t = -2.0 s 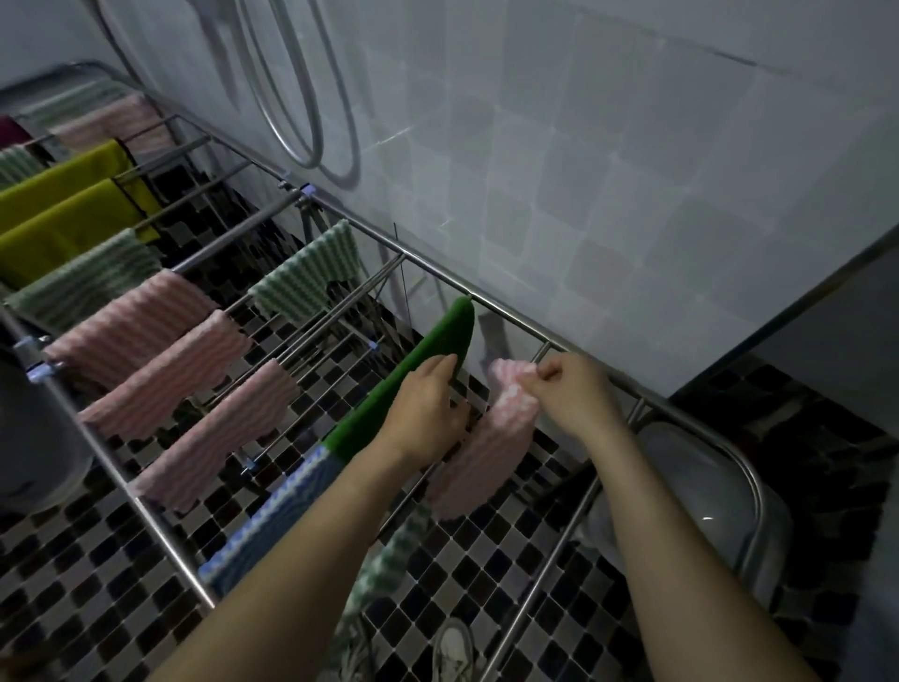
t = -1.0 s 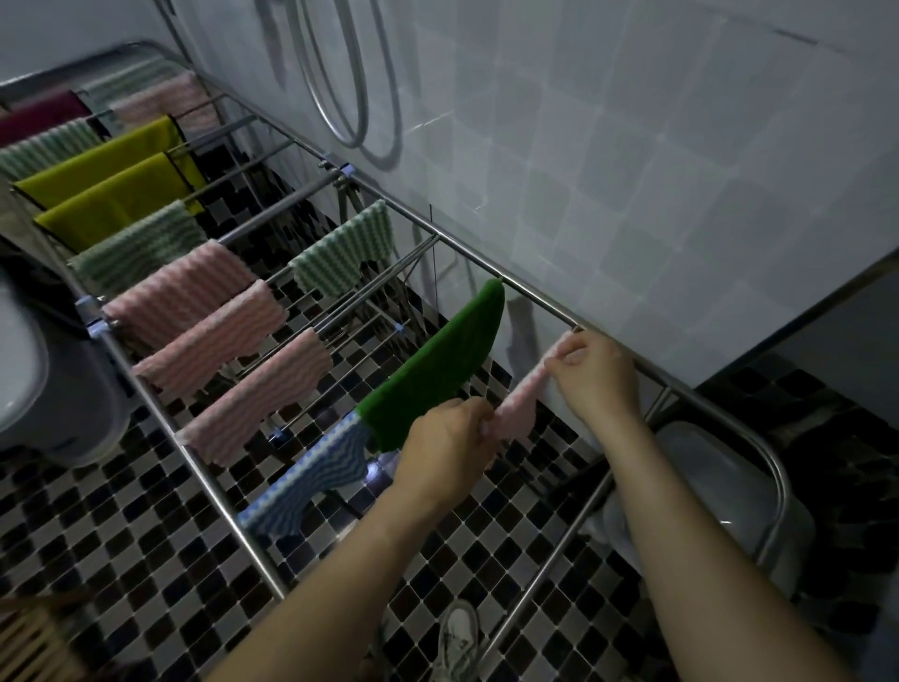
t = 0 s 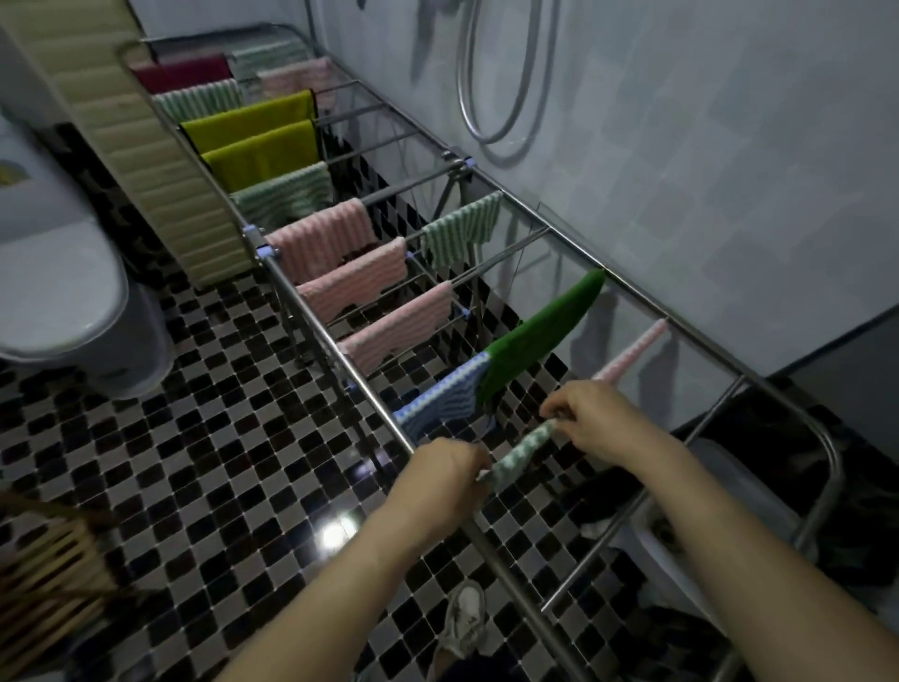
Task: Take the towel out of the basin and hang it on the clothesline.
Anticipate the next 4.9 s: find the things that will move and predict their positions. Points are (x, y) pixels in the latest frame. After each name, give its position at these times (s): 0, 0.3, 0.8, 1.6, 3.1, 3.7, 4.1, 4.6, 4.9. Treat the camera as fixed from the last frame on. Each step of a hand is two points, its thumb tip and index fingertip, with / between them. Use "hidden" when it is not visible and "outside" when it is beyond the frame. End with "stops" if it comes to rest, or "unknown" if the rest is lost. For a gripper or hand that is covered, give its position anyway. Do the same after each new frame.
green striped towel: (520, 454) (468, 483) (468, 483) hidden hidden hidden hidden hidden hidden
left hand: (488, 470)/(492, 466) (367, 450)/(379, 441) outside outside outside outside outside outside outside
right hand: (552, 423)/(535, 415) (468, 412)/(456, 412) (30, 461)/(19, 473) outside outside outside outside outside outside

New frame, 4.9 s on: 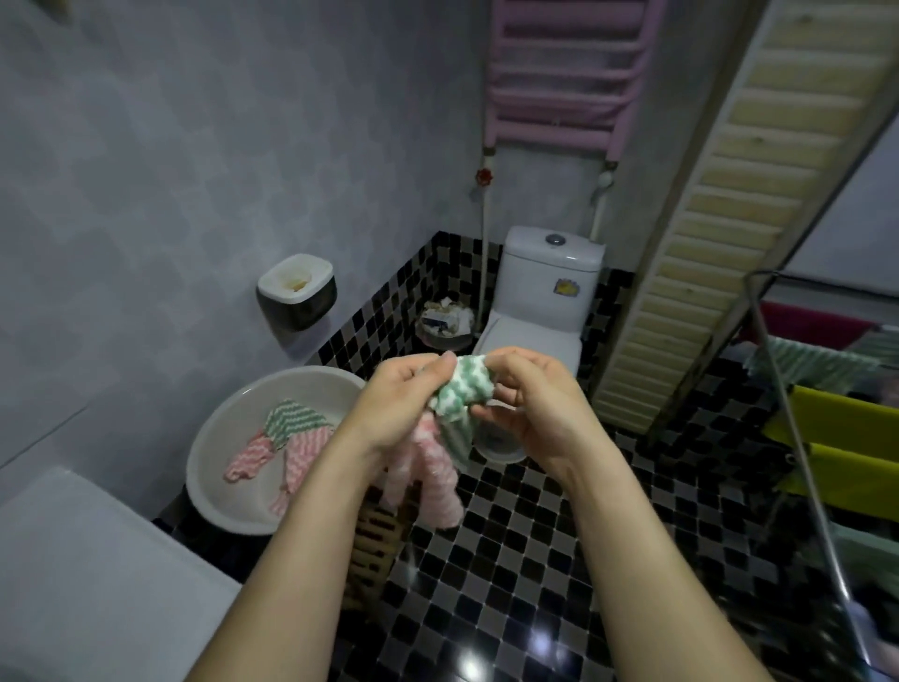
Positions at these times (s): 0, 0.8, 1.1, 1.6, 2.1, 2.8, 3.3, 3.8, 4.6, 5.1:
green striped towel: (461, 397) (487, 538) (661, 620) outside outside outside outside outside outside outside
pink striped towel: (426, 475) (406, 540) (490, 623) outside outside outside outside outside outside outside
left hand: (457, 357)/(460, 397) (498, 403)/(499, 437) (618, 489)/(607, 536) outside outside outside outside outside outside outside
right hand: (477, 367)/(473, 373) (547, 465)/(535, 473) (730, 607)/(733, 626) outside outside outside outside outside outside outside

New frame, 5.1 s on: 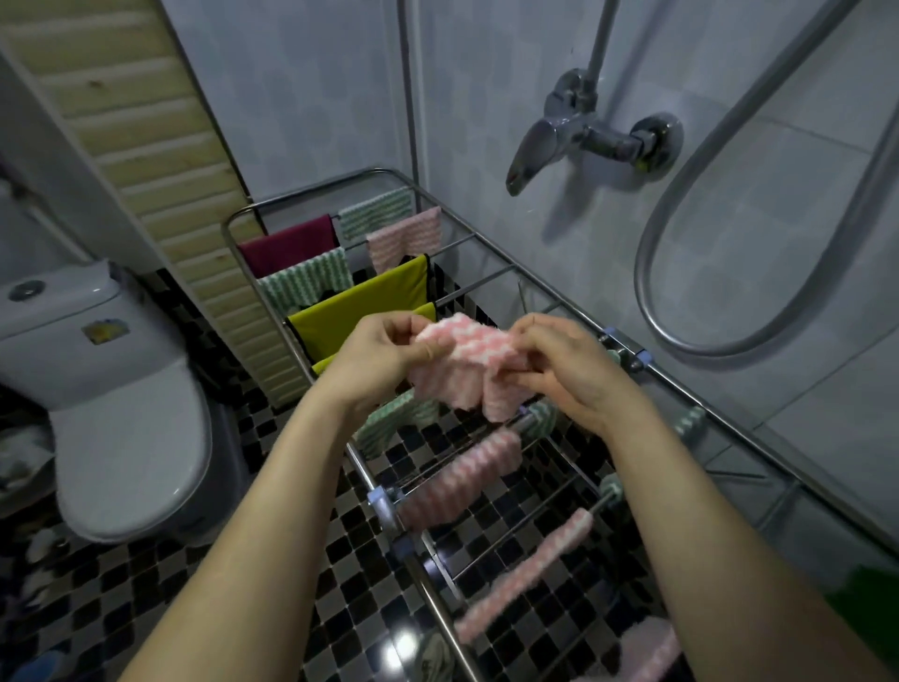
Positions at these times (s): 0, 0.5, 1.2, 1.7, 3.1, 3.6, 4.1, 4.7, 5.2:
pink striped towel: (471, 364) (490, 385) (521, 336) (517, 362) (526, 341) stops
left hand: (458, 341)/(449, 350) (486, 323)/(505, 321) (477, 309)/(484, 300) (487, 345)/(489, 342) (372, 420)/(374, 409) (317, 431)/(324, 420) outside outside outside
right hand: (504, 348)/(505, 350) (501, 355)/(502, 346) (561, 280)/(558, 277) (539, 324)/(534, 328) (429, 385)/(423, 378) (376, 394)/(370, 377) outside outside outside

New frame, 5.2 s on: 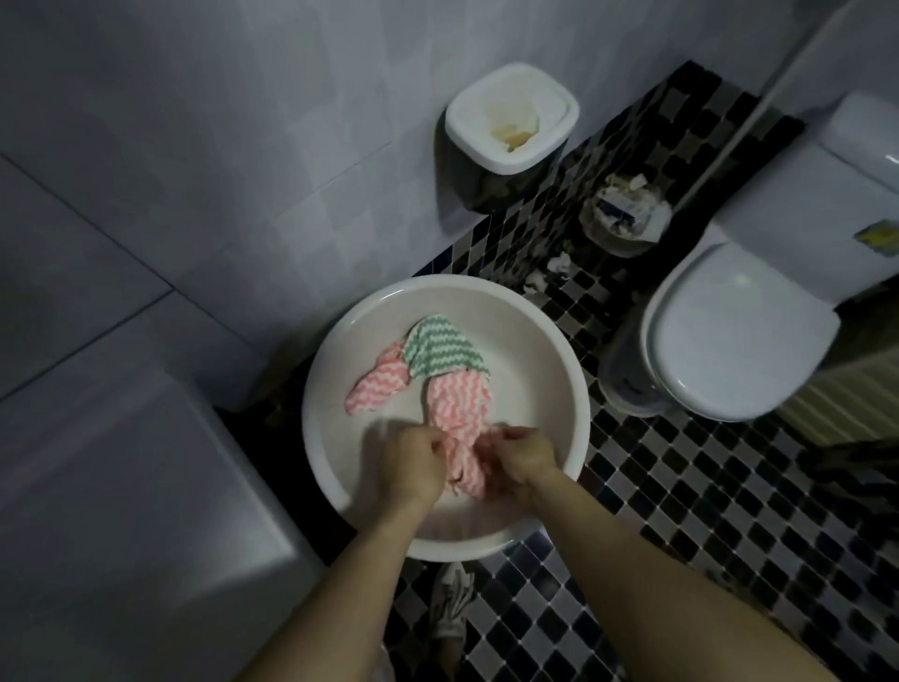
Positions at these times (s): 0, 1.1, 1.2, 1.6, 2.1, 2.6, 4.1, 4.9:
pink striped towel: (475, 461) (839, 621) outside hidden hidden hidden outside outside
pink striped towel: (457, 405) (620, 555) (695, 615) outside outside outside outside outside
left hand: (438, 448)/(454, 446) (849, 523)/(835, 503) outside unknown
right hand: (484, 438)/(480, 440) outside outside unknown

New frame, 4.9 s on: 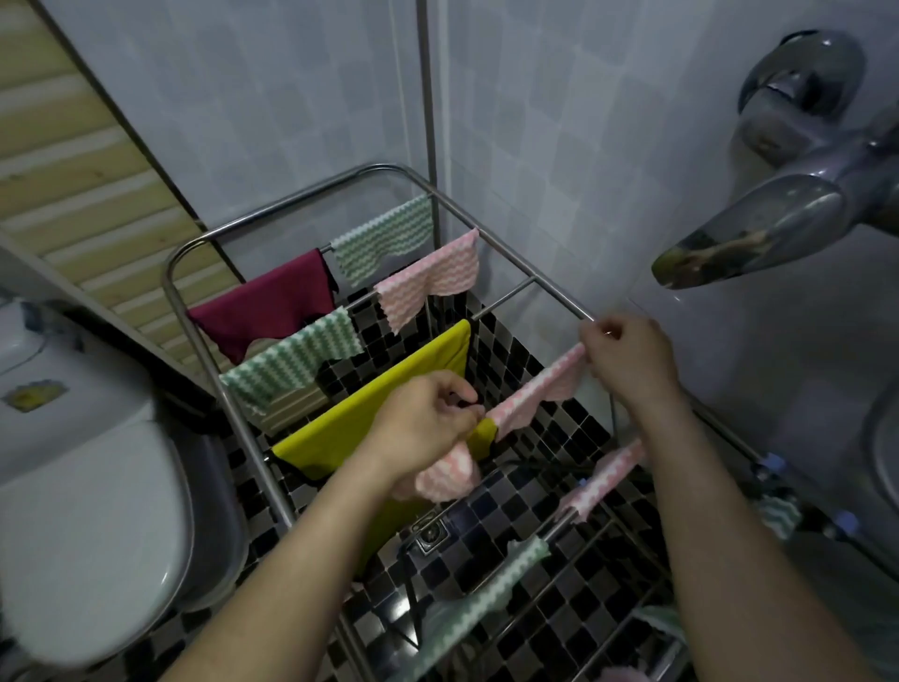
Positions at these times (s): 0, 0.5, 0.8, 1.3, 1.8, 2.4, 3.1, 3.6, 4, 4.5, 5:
pink striped towel: (441, 475) (378, 439) (368, 437) (372, 413) (498, 336) (495, 314) (487, 339) (508, 346) (505, 338) (490, 336) (524, 308)
yellow cloth with dark trim: (358, 408) (358, 408) (358, 408) (358, 408) (358, 408) (358, 408) (358, 408) (358, 408) (358, 408) (358, 408) (360, 387)
left hand: (487, 405)/(481, 396) (342, 429)/(345, 371) (244, 481)/(258, 416) (281, 377)/(302, 366) (421, 316)/(439, 303) (425, 291)/(441, 292) (434, 338)/(437, 342) (439, 363)/(452, 356) (439, 355)/(450, 340) (421, 353)/(438, 337) (326, 420)/(317, 398)
right hand: (584, 324)/(578, 340) (353, 442)/(349, 425) (333, 430)/(305, 443) (307, 426)/(298, 402) (566, 297)/(559, 305) (535, 244)/(542, 243) (526, 283)/(526, 301) (545, 296)/(556, 302) (548, 288)/(559, 285) (545, 280)/(536, 280) (439, 339)/(422, 315)

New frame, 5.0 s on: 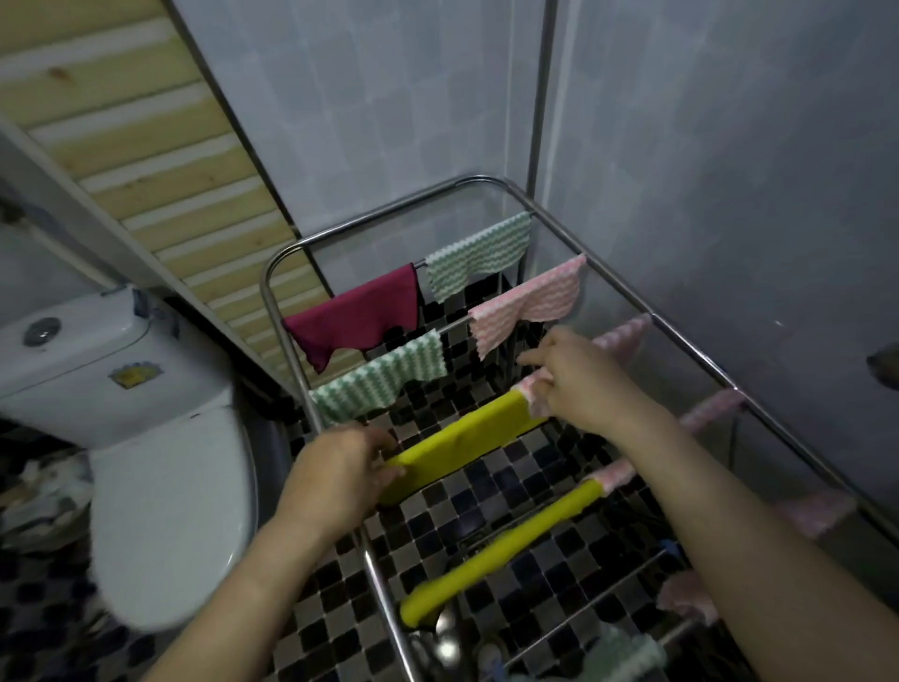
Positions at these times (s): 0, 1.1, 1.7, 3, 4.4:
yellow cloth with dark trim: (458, 442) (384, 527) (384, 527) hidden hidden
left hand: (408, 458)/(400, 431) (249, 541)/(271, 521) outside outside unknown
right hand: (535, 381)/(517, 351) (400, 443)/(409, 408) outside outside unknown

